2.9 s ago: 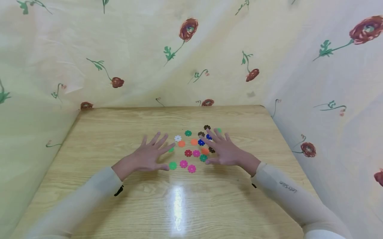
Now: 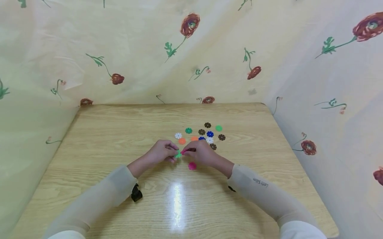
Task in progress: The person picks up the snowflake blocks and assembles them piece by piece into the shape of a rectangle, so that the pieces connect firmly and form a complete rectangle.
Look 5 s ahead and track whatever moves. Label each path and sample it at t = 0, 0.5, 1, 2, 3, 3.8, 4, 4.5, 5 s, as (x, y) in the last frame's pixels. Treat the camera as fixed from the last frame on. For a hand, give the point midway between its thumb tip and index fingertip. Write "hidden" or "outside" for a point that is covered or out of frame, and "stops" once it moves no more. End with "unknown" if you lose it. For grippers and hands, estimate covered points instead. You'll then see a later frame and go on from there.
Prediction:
light green snowflake block: (178, 155) (181, 148) (182, 151) (186, 159) (186, 159) (184, 157) (184, 157) (186, 158) (187, 160)
pink snowflake block: (192, 166) (192, 166) (192, 166) (192, 166) (192, 165) (188, 143) (187, 144) (187, 144) (188, 147)
left hand: (184, 152) (187, 145) (188, 147) (193, 153) (190, 156) stops
right hand: (189, 155) (192, 150) (192, 150) (191, 151) (197, 166) (195, 142) (193, 141) (193, 143) (194, 145)

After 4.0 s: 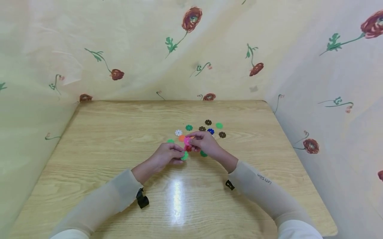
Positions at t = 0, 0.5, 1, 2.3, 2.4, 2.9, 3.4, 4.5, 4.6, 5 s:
light green snowflake block: (185, 155) (187, 156) (187, 158) (186, 160) (186, 161) (185, 160) (185, 164) (183, 164) stops
pink snowflake block: (187, 141) (187, 142) (188, 145) (187, 147) (187, 148) (185, 149) (186, 152) stops
pink snowflake block: hidden hidden hidden hidden hidden (197, 148) (197, 145) (188, 147) stops
right hand: (193, 139) (194, 141) (194, 143) (194, 143) (193, 143) (202, 147) (202, 149) (195, 148) stops

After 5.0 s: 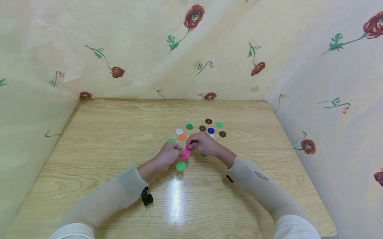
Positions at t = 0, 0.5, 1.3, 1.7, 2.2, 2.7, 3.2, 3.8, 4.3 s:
teal snowflake block: (203, 155) (203, 155) (203, 155) (205, 152) (205, 153) (196, 146) (190, 140) (188, 141) (186, 143)
right hand: (193, 148) (192, 147) (192, 148) (211, 151) (211, 154) (202, 146) (198, 138) (194, 141) (193, 142)

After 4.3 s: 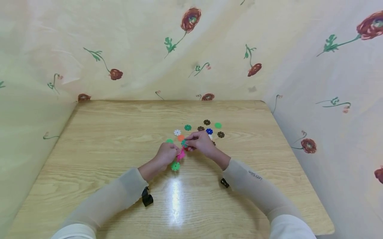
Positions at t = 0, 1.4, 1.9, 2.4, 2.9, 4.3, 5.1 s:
light green snowflake block: (175, 167) (184, 171) (183, 173) (184, 174) (184, 175) (182, 178) (178, 175)
pink snowflake block: (178, 161) (184, 165) (184, 166) (185, 168) (185, 168) (184, 170) (181, 168)
pink snowflake block: (181, 155) (185, 159) (185, 160) stops
pink snowflake block: (183, 149) (185, 152) (185, 154) stops
teal snowflake block: (184, 143) (186, 147) (187, 148) (187, 149) stops
orange snowflake block: hidden hidden (205, 145) (203, 145) (200, 147) (191, 143) (190, 141)
left hand: (186, 154) (191, 147) (191, 150) stops
right hand: (191, 142) (192, 143) (210, 138) (211, 146) (208, 146) (196, 145) (196, 144)

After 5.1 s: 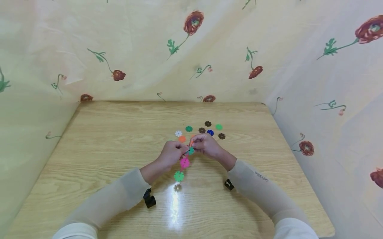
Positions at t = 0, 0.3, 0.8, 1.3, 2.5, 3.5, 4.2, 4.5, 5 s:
light green snowflake block: (179, 176) (186, 175) (187, 178) (187, 179) (186, 181) (182, 178) (189, 185) (186, 190) (187, 190)
pink snowflake block: (182, 169) (186, 169) (187, 171) (188, 172) (187, 173) (183, 171) (189, 178) (186, 182) (187, 182)
pink snowflake block: (185, 163) (187, 162) (189, 163) (189, 164) (188, 166) (185, 164) (190, 170) (187, 175) (187, 175)
pink snowflake block: (188, 157) (188, 156) (189, 158) (190, 158) (189, 159) (187, 158) (190, 163) (187, 168) (187, 168)
teal snowflake block: (191, 151) (190, 150) (190, 152) (191, 152) (190, 153) (189, 152) (190, 156) (187, 161) (187, 161)
orange snowflake block: (191, 142) (190, 142) (190, 144) (191, 146) (190, 146) (190, 145) (190, 149) (187, 154) (187, 154)
brown snowflake block: (213, 146) (213, 146) (213, 146) (212, 144) (191, 139) (190, 139) (189, 144) (187, 148) (187, 148)
right hand: (197, 146) (194, 144) (216, 137) (219, 147) (198, 138) (196, 138) (195, 143) stops

